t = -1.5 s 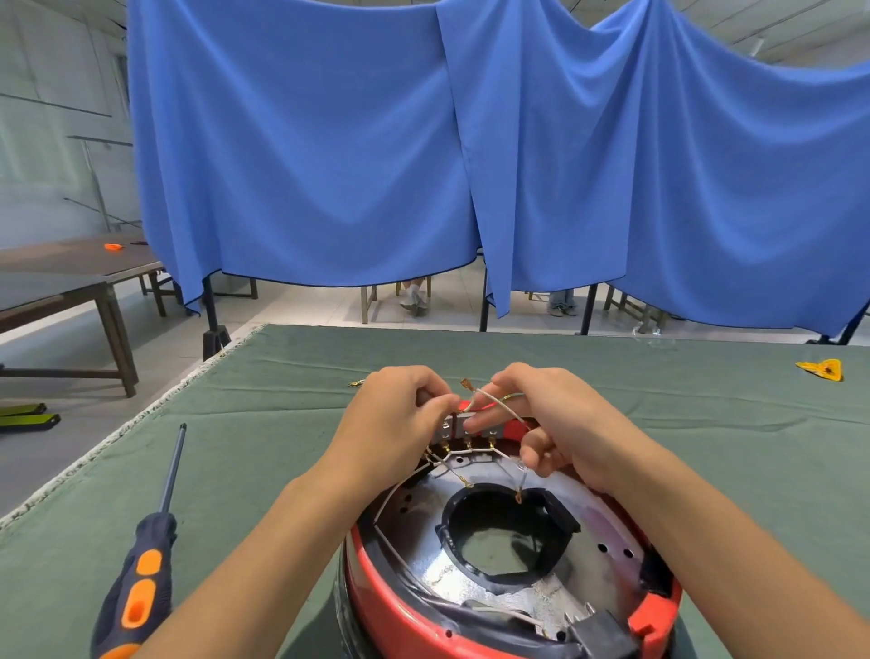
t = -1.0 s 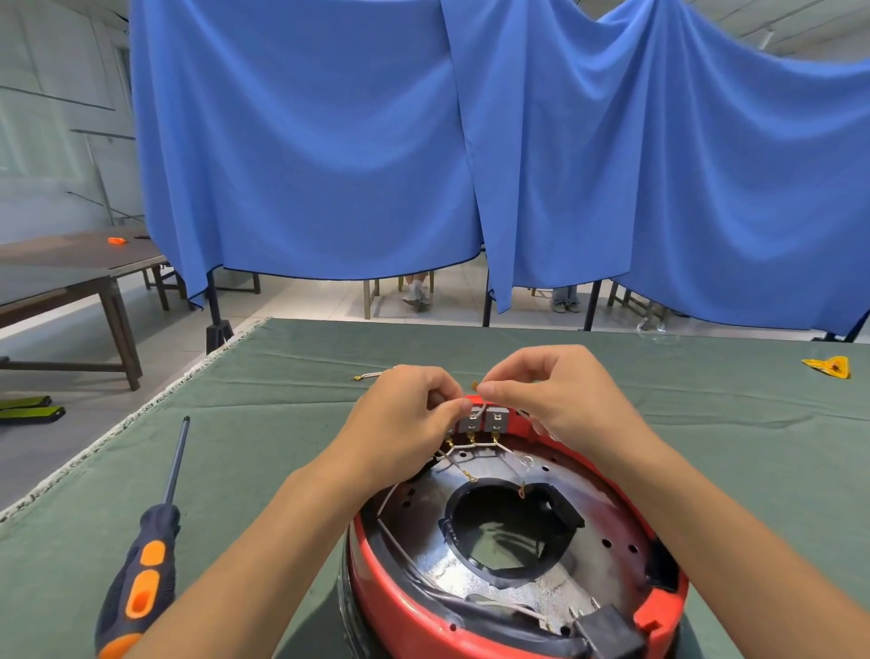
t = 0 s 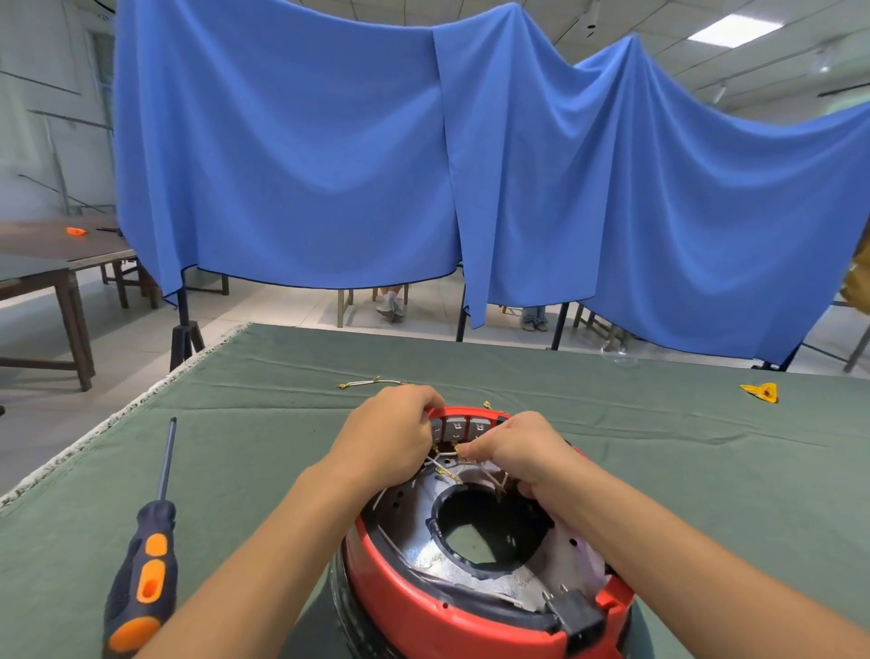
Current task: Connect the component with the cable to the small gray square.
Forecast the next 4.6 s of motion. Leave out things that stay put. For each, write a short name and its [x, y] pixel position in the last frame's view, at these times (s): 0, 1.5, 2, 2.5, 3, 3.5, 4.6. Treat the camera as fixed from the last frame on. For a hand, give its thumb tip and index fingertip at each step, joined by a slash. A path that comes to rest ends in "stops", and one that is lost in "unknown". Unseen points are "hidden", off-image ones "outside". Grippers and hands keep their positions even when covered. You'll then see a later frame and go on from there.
left hand: [417, 410]/[445, 405] [425, 413]/[444, 405] [424, 416]/[444, 410] [424, 419]/[443, 415] [425, 420]/[446, 406] [418, 421]/[444, 407] [399, 425]/[429, 398]
right hand: [452, 451]/[468, 453] [445, 445]/[463, 445] [452, 429]/[473, 444] [450, 442]/[481, 455] [466, 433]/[465, 439] [465, 429]/[465, 440] [434, 437]/[437, 439]

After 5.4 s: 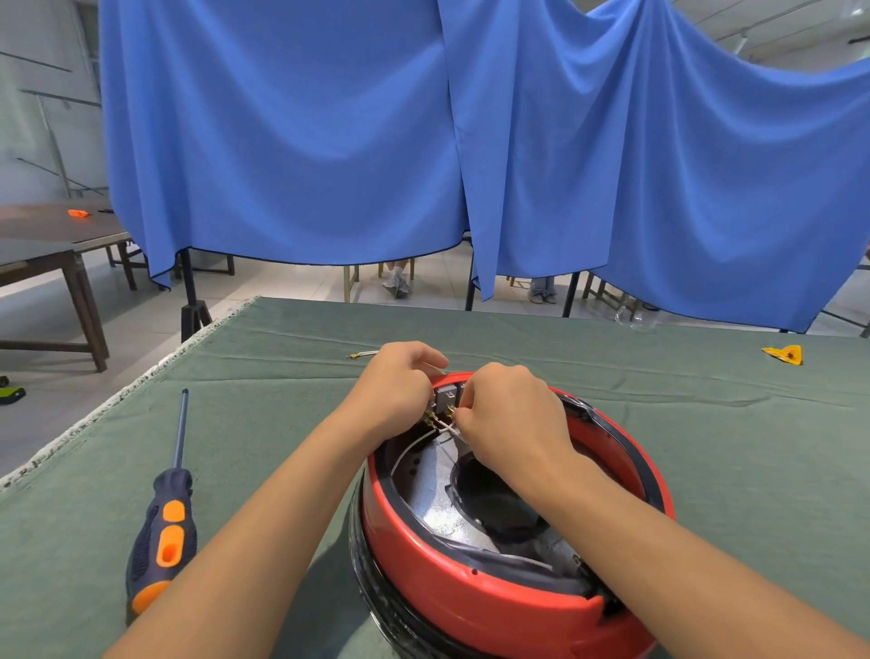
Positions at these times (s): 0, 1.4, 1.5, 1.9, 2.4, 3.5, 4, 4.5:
red and black round cooker base: [513, 519] [505, 517] [505, 515] [468, 505] [449, 510] stops
single white wire with brass terminal: hidden hidden hidden hidden [541, 404] [523, 373] [559, 357] [497, 341]
left hand: [412, 389]/[444, 361] [415, 389]/[441, 366] [417, 393]/[441, 370] [387, 376]/[417, 361] [410, 382]/[423, 372] [410, 382]/[425, 376] [413, 382]/[427, 376] [408, 352]/[418, 347]
right hand: [463, 395]/[463, 394] [449, 391]/[455, 397] [464, 365]/[470, 378] [507, 382]/[521, 417] [547, 398]/[537, 402] [540, 372]/[541, 370] [582, 382]/[575, 367] [518, 347]/[504, 351]

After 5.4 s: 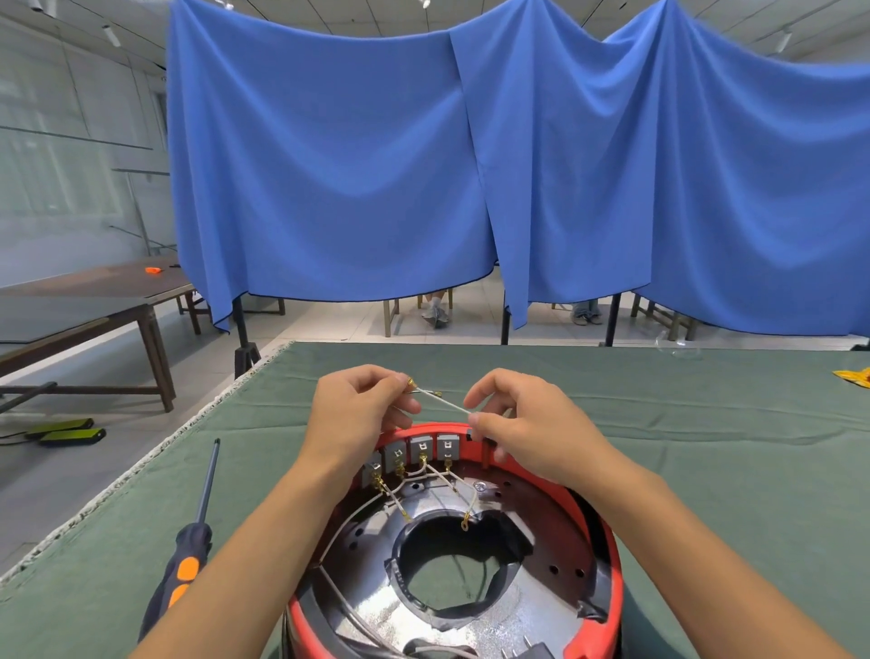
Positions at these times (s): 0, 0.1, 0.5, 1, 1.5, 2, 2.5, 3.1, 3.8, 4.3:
red and black round cooker base: [455, 561] [455, 561] [455, 561] [460, 566] [454, 564] [451, 572] [464, 570] [488, 579] stops
single white wire with brass terminal: [457, 406] [459, 416] [480, 504] [488, 506] [501, 501] [434, 407] [447, 479] [438, 482] stops
left hand: [402, 376]/[415, 389] [416, 383]/[427, 396] [442, 400]/[449, 419] [413, 422]/[429, 425] [422, 424]/[429, 423] [441, 372]/[445, 400] [425, 427]/[435, 416] [424, 431]/[439, 426] [429, 435]/[441, 430] [428, 434]/[449, 425]
right hand: [464, 409]/[463, 409] [453, 409]/[460, 415] [441, 414]/[449, 429] [457, 416]/[459, 429] [459, 405]/[454, 427] [448, 395]/[443, 424] [477, 452]/[477, 460] [463, 445]/[473, 457] [462, 447]/[470, 460] [454, 444]/[467, 457]

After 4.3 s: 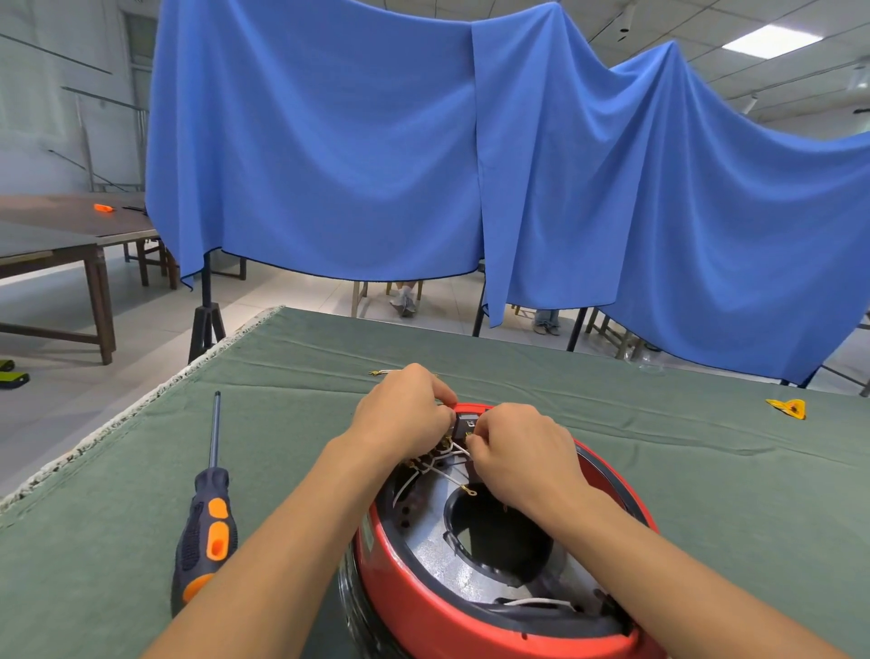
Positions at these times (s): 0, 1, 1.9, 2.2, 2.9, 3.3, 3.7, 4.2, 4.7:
red and black round cooker base: [498, 543] [495, 538] [495, 537] [474, 528] [482, 510] stops
single white wire with brass terminal: [461, 448] [467, 452] [497, 487] stops
branched white wire with several brass terminals: hidden hidden hidden hidden [536, 425] [537, 398] [514, 336] [492, 350] [498, 375]
left hand: [446, 407]/[464, 402] [443, 403]/[461, 403] [443, 404]/[452, 395] [422, 404]/[437, 395] [427, 402]/[457, 393] [422, 398]/[432, 392] [486, 352]/[491, 320] [475, 327]/[488, 353] [486, 349]/[494, 375]
right hand: [471, 419]/[479, 433] [472, 427]/[480, 445] [536, 407]/[530, 397] [535, 417]/[532, 447] [530, 431]/[534, 432] [550, 405]/[549, 414] [530, 351]/[537, 362] [500, 368]/[508, 380] [499, 371]/[501, 383]

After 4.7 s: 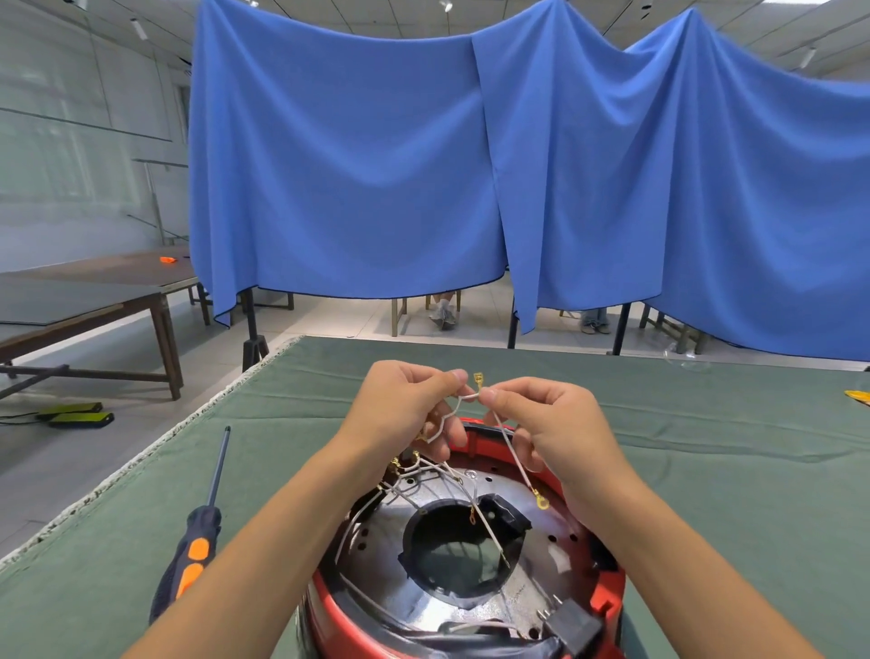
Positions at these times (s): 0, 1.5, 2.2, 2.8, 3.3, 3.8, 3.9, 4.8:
red and black round cooker base: [462, 554] [465, 563] [467, 567] [467, 568] [466, 566] [467, 574] stops
branched white wire with several brass terminals: [477, 395] [443, 459] [433, 459] [429, 458] [405, 471] stops
left hand: [463, 369]/[472, 396] [405, 417]/[440, 413] [403, 422]/[437, 409] [389, 418]/[422, 410] [397, 425]/[425, 413] stops
right hand: [478, 392]/[479, 405] [449, 448]/[443, 458] [448, 444]/[438, 457] [447, 438]/[450, 470] [409, 442]/[419, 446] [427, 446]/[421, 456] [427, 446]/[422, 456] [428, 440]/[434, 447]

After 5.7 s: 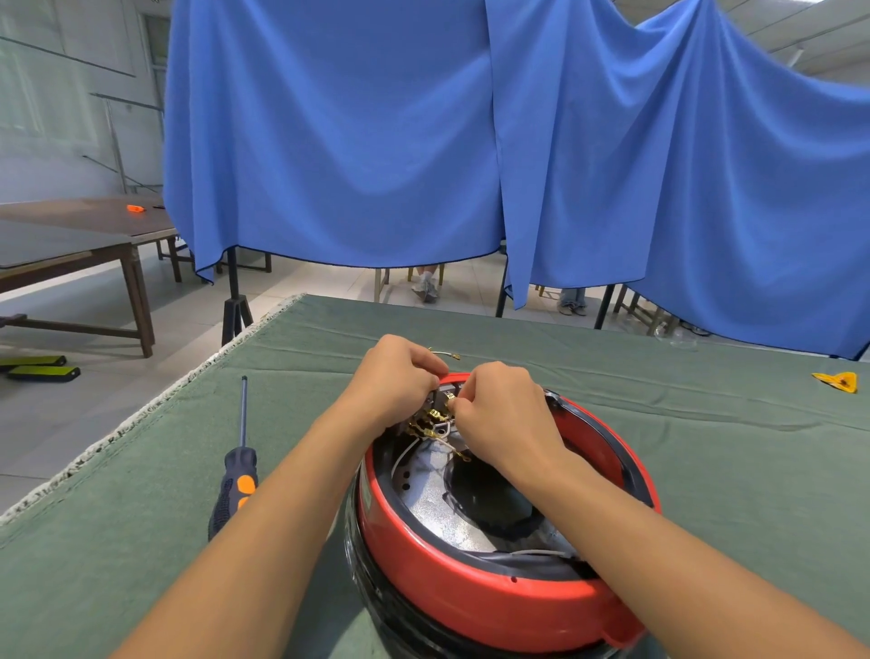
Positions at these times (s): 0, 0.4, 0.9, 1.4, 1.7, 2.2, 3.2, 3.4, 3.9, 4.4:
branched white wire with several brass terminals: [439, 420] [438, 419] [436, 420] [435, 420] [434, 415] [424, 423] stops
left hand: [433, 374]/[450, 368] [432, 372]/[448, 367] [428, 374]/[449, 367] [429, 374]/[448, 368] [430, 375]/[436, 381] [433, 377]/[430, 394] [436, 373]/[430, 387] [434, 373]/[430, 388] [433, 374]/[430, 394] [431, 373]/[428, 397]
right hand: [458, 390]/[460, 404] [460, 391]/[461, 404] [459, 394]/[459, 400] [459, 390]/[455, 400] [441, 385]/[453, 396] [428, 397]/[435, 404] [440, 385]/[441, 396] [438, 385]/[442, 395] [432, 381]/[442, 391] [432, 381]/[437, 387]

